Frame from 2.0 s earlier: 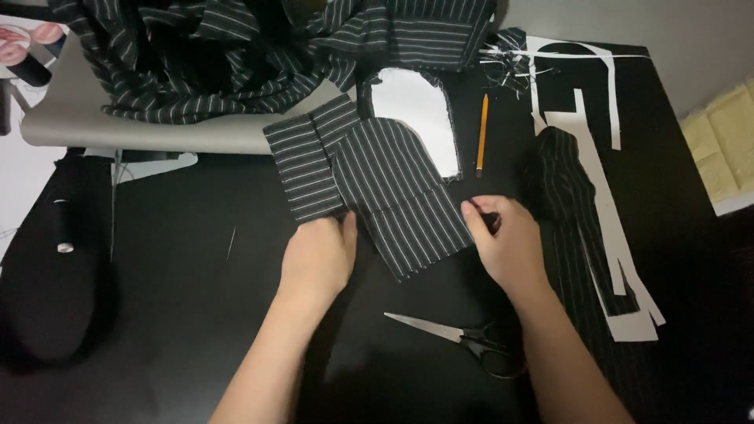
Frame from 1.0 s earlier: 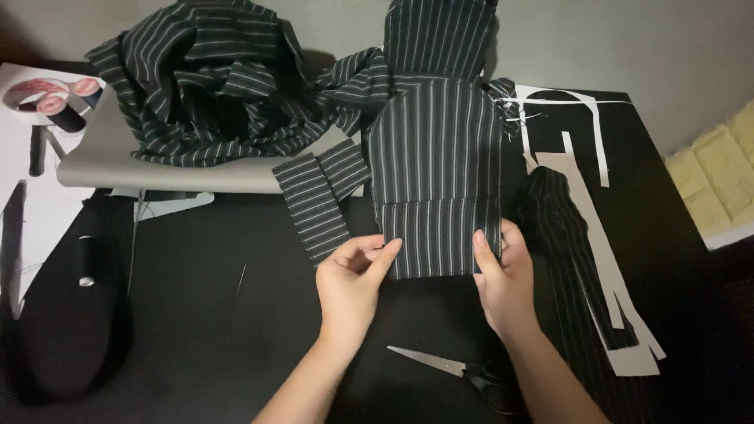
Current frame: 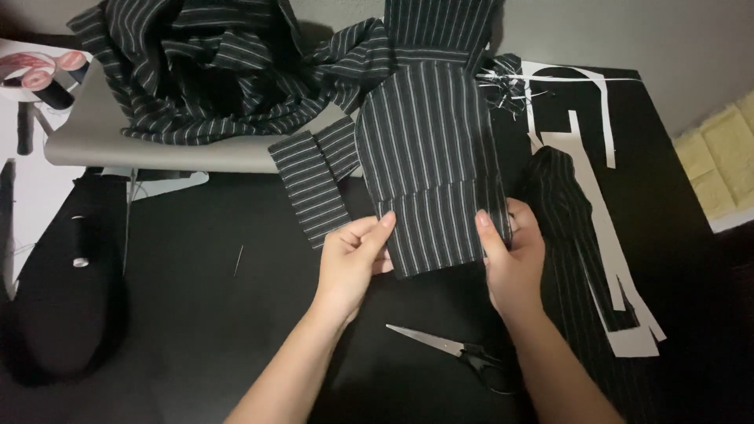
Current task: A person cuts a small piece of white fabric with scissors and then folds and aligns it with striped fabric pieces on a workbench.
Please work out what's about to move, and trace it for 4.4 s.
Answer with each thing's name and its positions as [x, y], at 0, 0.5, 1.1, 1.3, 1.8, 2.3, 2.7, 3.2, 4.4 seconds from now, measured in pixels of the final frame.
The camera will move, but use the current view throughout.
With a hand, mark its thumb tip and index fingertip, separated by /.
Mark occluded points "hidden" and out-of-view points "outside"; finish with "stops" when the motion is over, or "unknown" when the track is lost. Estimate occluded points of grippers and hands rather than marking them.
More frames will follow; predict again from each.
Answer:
rounded striped fabric panel: [432, 165] [433, 169] [435, 169] [435, 170] [431, 170] [430, 173] [422, 175] [403, 169] [409, 164]
rectangular striped fabric piece with white backing: [445, 227] [441, 229] [442, 233] [445, 236] [438, 235] [437, 237] [429, 236] [419, 223] [432, 221]
left hand: [387, 224]/[393, 228] [392, 230]/[395, 226] [389, 233]/[396, 231] [389, 232]/[397, 232] [389, 230]/[392, 235] [394, 233]/[391, 233] [388, 229]/[385, 234] [367, 219]/[369, 237] [379, 231]/[377, 247]
right hand: [487, 215]/[493, 211] [486, 212]/[499, 206] [493, 211]/[498, 210] [497, 216]/[509, 208] [495, 218]/[503, 209] [492, 220]/[501, 211] [476, 217]/[481, 230] [476, 218]/[476, 217] [454, 232]/[492, 193]

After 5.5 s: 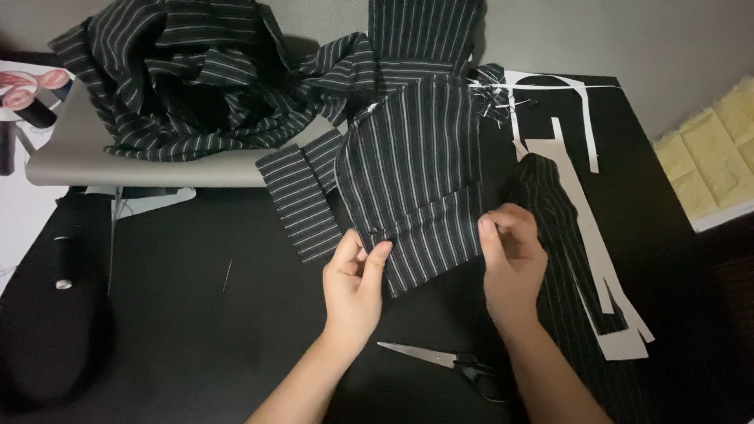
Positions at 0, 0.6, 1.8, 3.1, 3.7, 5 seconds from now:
rounded striped fabric panel: [410, 179] [404, 179] [403, 186] [405, 198] [408, 204] [381, 200]
left hand: [374, 247]/[373, 256] [363, 240]/[365, 251] [360, 236]/[363, 250] [399, 254]/[400, 256] [385, 249]/[383, 261] [371, 230]/[374, 247]
right hand: [479, 222]/[485, 223] [479, 220]/[482, 212] [473, 219]/[468, 225] [489, 216]/[480, 219] [480, 211]/[474, 220] [483, 220]/[485, 189]

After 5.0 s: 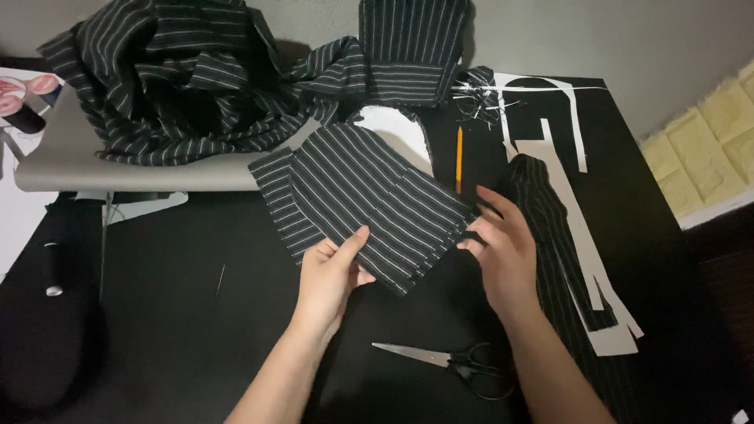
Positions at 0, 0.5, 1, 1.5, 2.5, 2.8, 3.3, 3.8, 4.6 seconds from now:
rounded striped fabric panel: [375, 201] [376, 205] [388, 195] [407, 202] [399, 200] [396, 200] [384, 208] [376, 215] [385, 192]
rectangular striped fabric piece with white backing: [415, 233] [417, 234] [425, 233] [438, 242] [428, 234] [425, 235] [419, 239] [409, 238] [431, 231]
left hand: [365, 232]/[368, 249] [368, 231]/[370, 250] [368, 243]/[369, 254] [377, 248]/[376, 260] [375, 242]/[375, 254] [375, 241]/[375, 256] [370, 231]/[371, 248] [359, 226]/[363, 243] [381, 238]/[384, 256]
right hand: [475, 220]/[477, 189] [474, 222]/[474, 205] [475, 225]/[481, 208] [471, 227]/[482, 212] [486, 215]/[485, 213] [479, 214]/[485, 211] [470, 218]/[472, 218] [463, 231]/[464, 217] [482, 225]/[489, 214]

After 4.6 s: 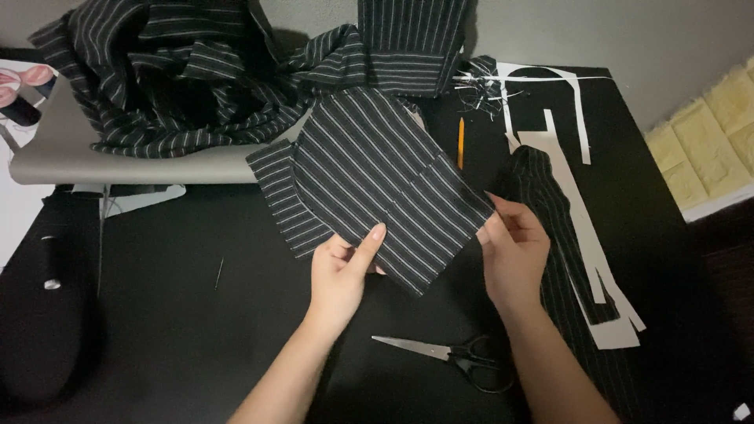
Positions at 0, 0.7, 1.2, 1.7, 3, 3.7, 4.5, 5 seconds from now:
rounded striped fabric panel: [384, 184] [384, 186] [377, 202] [384, 184] [393, 191] [389, 181] [408, 195] [408, 197]
rectangular striped fabric piece with white backing: [431, 224] [429, 225] [415, 232] [413, 229] [424, 242] [420, 233] [440, 233] [434, 238]
left hand: [381, 231]/[383, 249] [379, 230]/[383, 246] [363, 217]/[371, 236] [374, 219]/[378, 227] [370, 236]/[374, 242] [366, 233]/[370, 238] [390, 246]/[390, 253] [390, 251]/[389, 259]
right hand: [483, 217]/[491, 207] [486, 219]/[491, 207] [464, 218]/[467, 212] [464, 210]/[461, 208] [451, 219]/[464, 207] [449, 226]/[471, 225] [474, 207]/[490, 197] [473, 210]/[483, 211]

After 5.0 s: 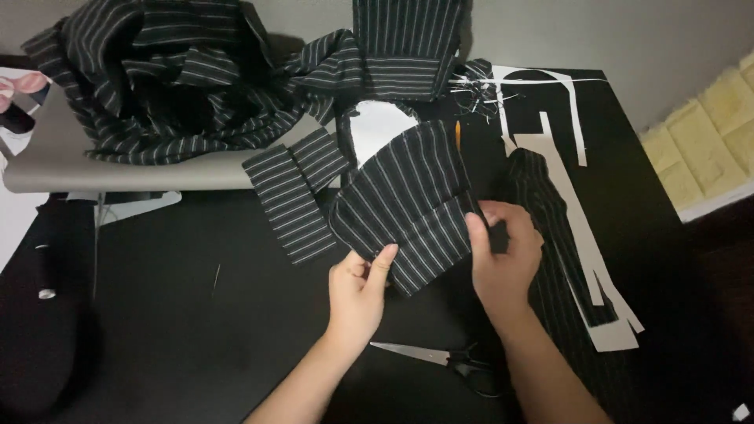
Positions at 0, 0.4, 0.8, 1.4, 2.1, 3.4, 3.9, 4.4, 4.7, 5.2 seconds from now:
rounded striped fabric panel: [404, 200] [410, 205] [390, 197] [385, 194] [404, 209] [384, 193] [346, 190] stops
rectangular striped fabric piece with white backing: [431, 241] [436, 249] [428, 241] [423, 238] [429, 264] [418, 235] [409, 230] [413, 225] [407, 235] [366, 231]
narrow striped fabric strip: [289, 204] [289, 204] [289, 204] [289, 204] [289, 204] [289, 204] [242, 191] [216, 204] stops
left hand: [387, 254]/[387, 262] [388, 260]/[389, 259] [377, 239]/[381, 251] [371, 233]/[375, 248] [380, 242]/[380, 260] [352, 229]/[368, 245] [339, 221]/[299, 193] [371, 236]/[366, 220] [370, 237]/[354, 224] [331, 229]/[310, 221]
right hand: [469, 213]/[479, 213] [480, 208]/[481, 210] [480, 211]/[471, 217] [481, 206]/[468, 210] [465, 211]/[462, 219] [441, 218]/[463, 203] [444, 218]/[459, 209] [452, 216]/[467, 198] [460, 214]/[457, 215] [408, 252]/[416, 215]

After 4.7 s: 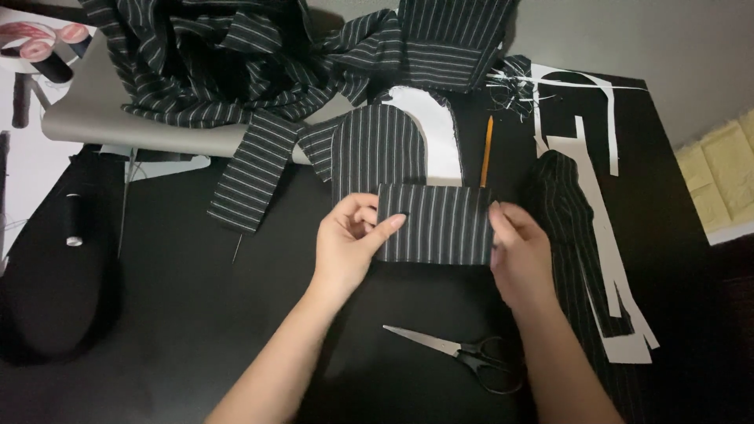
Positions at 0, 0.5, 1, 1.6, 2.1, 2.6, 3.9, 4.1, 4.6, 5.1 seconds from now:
rounded striped fabric panel: [378, 172] [378, 172] [388, 180] [424, 166] [424, 165] [428, 174] [333, 123] [246, 110] [401, 161] [407, 191]
rectangular striped fabric piece with white backing: [435, 225] [395, 216] [392, 223] [420, 223] [421, 223] [428, 229] [435, 223] [441, 234] [416, 259] [415, 267]
left hand: [398, 222]/[383, 208] [360, 211]/[339, 201] [365, 219]/[348, 203] [393, 224]/[386, 196] [383, 214]/[386, 198] [398, 225]/[395, 206] [320, 188]/[326, 191] [263, 190]/[273, 188] [349, 199]/[355, 190] [370, 214]/[375, 222]
right hand: [491, 210]/[487, 211] [435, 242]/[447, 206] [429, 246]/[430, 222] [476, 225]/[469, 225] [460, 222]/[461, 210] [470, 218]/[466, 216] [482, 213]/[489, 213] [479, 229]/[481, 230] [492, 209]/[479, 210] [451, 240]/[457, 232]

